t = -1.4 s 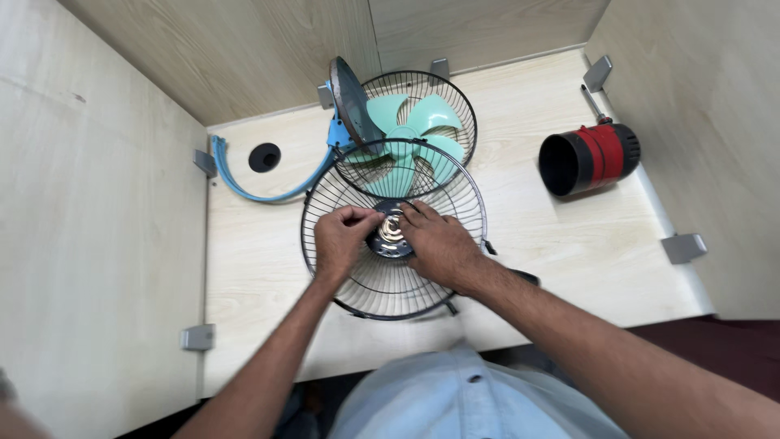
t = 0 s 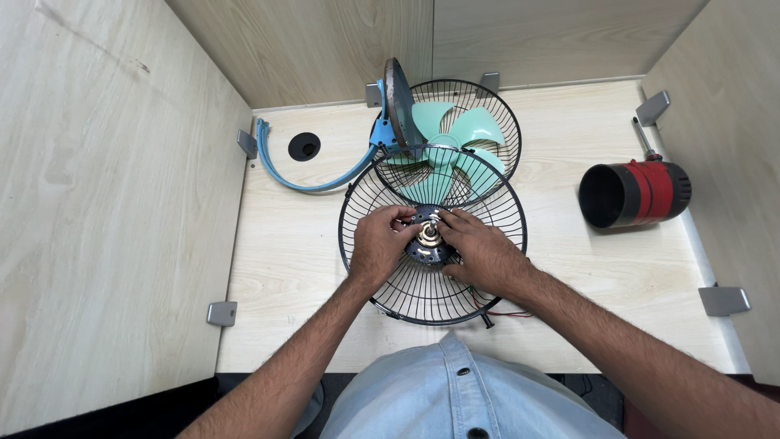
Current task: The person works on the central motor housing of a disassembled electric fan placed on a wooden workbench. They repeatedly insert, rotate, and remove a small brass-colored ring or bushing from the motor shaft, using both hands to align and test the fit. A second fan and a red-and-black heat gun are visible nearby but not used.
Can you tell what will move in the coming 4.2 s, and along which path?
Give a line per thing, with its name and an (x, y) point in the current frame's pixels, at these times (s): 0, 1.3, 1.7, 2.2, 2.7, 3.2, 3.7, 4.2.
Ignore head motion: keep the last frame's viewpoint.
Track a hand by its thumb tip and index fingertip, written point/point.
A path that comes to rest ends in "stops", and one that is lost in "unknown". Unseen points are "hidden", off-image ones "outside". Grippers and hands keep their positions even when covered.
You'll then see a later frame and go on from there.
left hand: (417, 229)/(410, 215) (414, 243)/(406, 219) stops
right hand: (448, 279)/(445, 227) (421, 262)/(428, 209) (419, 254)/(432, 209) stops

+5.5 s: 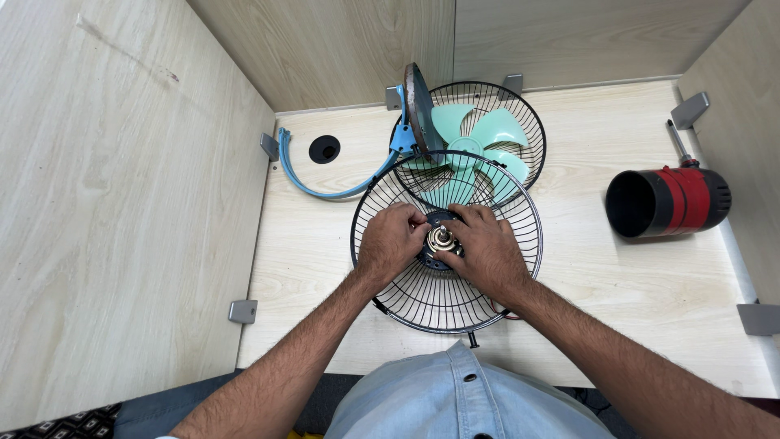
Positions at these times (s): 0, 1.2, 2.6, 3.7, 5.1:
left hand: (426, 229)/(418, 229) (421, 227)/(420, 225) (427, 248)/(417, 231) (430, 252)/(413, 227) (428, 255)/(412, 229)
right hand: (438, 259)/(448, 224) (438, 259)/(448, 224) (436, 258)/(449, 224) (419, 229)/(426, 229) (418, 233)/(426, 231)

